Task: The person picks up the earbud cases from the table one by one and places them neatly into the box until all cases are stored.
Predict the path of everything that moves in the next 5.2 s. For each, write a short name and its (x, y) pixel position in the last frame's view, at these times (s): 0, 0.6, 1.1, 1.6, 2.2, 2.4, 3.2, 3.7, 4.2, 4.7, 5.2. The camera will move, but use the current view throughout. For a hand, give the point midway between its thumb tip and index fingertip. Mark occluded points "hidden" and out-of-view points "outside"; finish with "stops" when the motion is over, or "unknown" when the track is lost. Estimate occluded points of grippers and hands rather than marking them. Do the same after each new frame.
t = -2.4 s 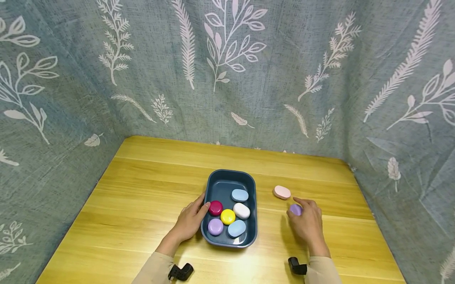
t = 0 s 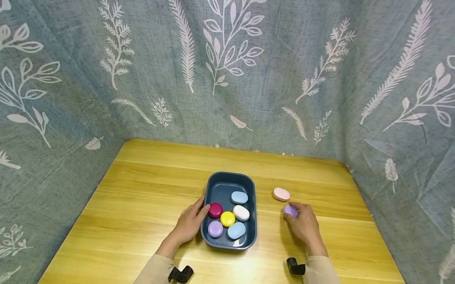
round purple earbud case: (291, 211) (284, 209) (278, 207) (274, 205) (267, 204) (265, 204) (256, 203) (251, 203) (245, 204) (239, 205) (234, 206)
right hand: (290, 206) (284, 204) (279, 201) (275, 200) (268, 200) (266, 200) (257, 200) (252, 200) (246, 201) (240, 202) (236, 203)

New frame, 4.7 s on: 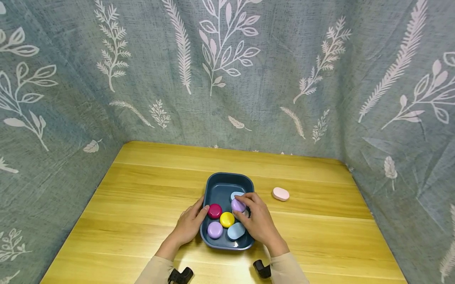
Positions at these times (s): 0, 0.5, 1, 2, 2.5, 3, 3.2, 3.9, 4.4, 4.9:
round purple earbud case: (238, 206) (233, 206) (231, 207) stops

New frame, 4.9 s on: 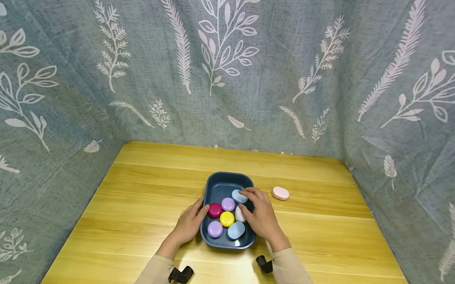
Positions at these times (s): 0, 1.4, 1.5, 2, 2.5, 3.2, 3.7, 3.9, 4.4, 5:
right hand: (244, 197) (264, 189) (265, 188) (273, 189) (276, 189) (278, 188) (278, 187) (279, 187) (278, 186) (275, 184)

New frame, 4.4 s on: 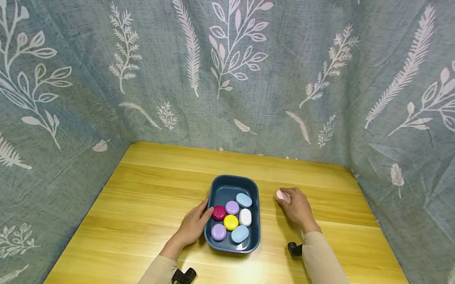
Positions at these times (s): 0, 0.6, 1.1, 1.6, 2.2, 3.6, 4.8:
oval pale pink earbud case: (284, 196) (280, 194) (276, 190) (271, 187) (263, 185) (248, 183) (237, 185)
right hand: (283, 191) (280, 188) (275, 185) (270, 182) (263, 181) (248, 179) (237, 181)

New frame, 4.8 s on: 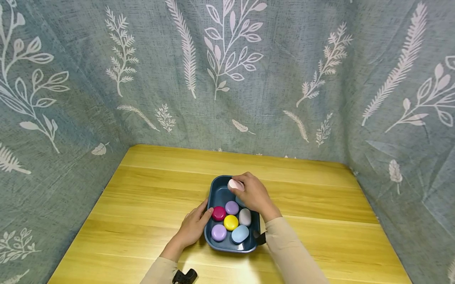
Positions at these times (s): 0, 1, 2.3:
oval pale pink earbud case: (236, 185) (230, 188) (225, 193)
right hand: (236, 181) (231, 184) (228, 190)

